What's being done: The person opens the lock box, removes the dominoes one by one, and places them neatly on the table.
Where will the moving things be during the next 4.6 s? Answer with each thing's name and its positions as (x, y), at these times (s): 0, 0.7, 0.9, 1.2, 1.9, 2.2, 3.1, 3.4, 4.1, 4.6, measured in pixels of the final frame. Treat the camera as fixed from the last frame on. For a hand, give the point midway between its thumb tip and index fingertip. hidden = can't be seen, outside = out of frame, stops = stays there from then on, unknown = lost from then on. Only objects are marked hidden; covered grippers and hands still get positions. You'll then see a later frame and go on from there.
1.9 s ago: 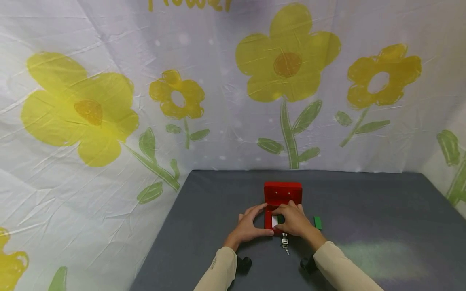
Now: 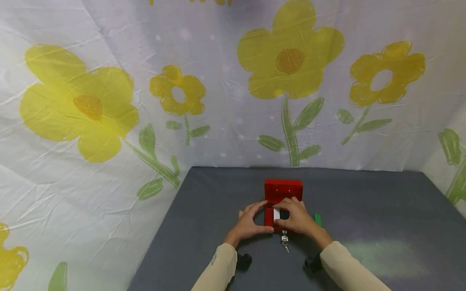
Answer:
white domino: (277, 214) (285, 212) (290, 210) (298, 211) (313, 213) (318, 216) (324, 219) stops
right hand: (270, 214) (278, 212) (282, 211) (289, 211) (304, 212) (310, 214) (315, 219) (315, 219) (296, 212) (283, 214)

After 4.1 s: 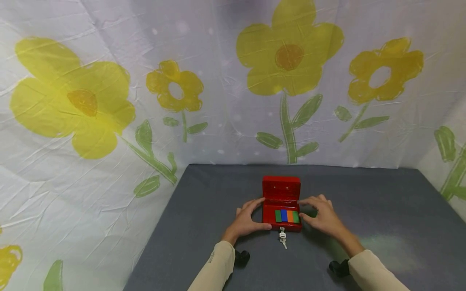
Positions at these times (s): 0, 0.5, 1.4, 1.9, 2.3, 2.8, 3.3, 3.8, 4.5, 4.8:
green domino: (278, 216) (278, 216) (278, 215) (278, 215) (278, 215) (278, 214) (278, 213) (282, 211) (293, 207) (301, 207)
right hand: (294, 209) (281, 211) (273, 214) (272, 215) (273, 215) (272, 214) (272, 212) (276, 211) (286, 207) (293, 207)

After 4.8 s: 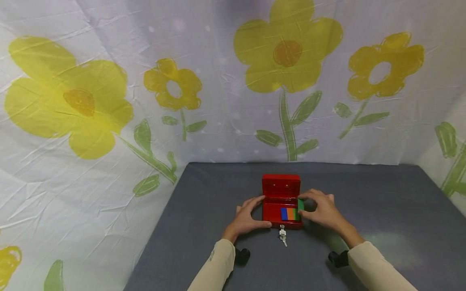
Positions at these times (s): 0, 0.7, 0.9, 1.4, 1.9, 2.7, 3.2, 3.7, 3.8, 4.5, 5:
green domino: (301, 205) (319, 208) (324, 210) (329, 214) (328, 215) hidden hidden hidden hidden (328, 215) (328, 215)
right hand: (293, 205) (311, 208) (316, 209) (322, 214) (320, 215) (314, 208) (296, 208) (289, 210) (287, 210) (280, 213) (278, 213)

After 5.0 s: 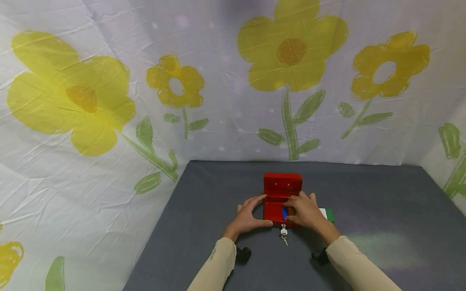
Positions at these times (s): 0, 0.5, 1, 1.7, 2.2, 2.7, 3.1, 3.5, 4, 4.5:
blue domino: (285, 213) (286, 213) (285, 212) (285, 210) (288, 208) (291, 208) (297, 208) (306, 207) (321, 209) (332, 212)
right hand: (280, 212) (279, 213) (279, 212) (279, 209) (280, 208) (284, 208) (291, 208) (299, 207) (312, 208) (324, 210)

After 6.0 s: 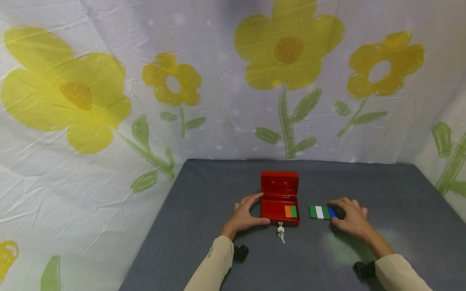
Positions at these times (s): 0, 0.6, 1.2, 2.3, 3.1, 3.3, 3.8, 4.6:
orange domino: (288, 211) (288, 211) (288, 211) (288, 210) (288, 209) (287, 208) (290, 207) (299, 206)
right hand: (325, 210) (299, 203) (284, 207) (281, 211) (281, 208) (281, 207) (283, 205) (291, 205)

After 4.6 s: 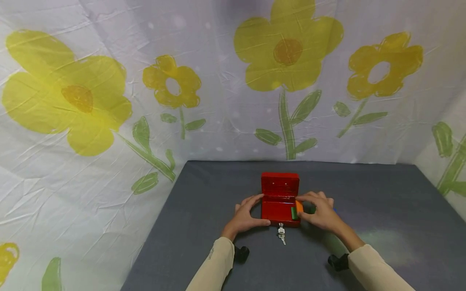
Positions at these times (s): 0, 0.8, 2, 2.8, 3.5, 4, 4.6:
orange domino: (299, 208) (312, 209) (328, 213) (341, 214) (340, 214) (340, 213) hidden
right hand: (292, 206) (304, 207) (320, 211) (333, 212) (332, 214) (328, 210) (303, 205)

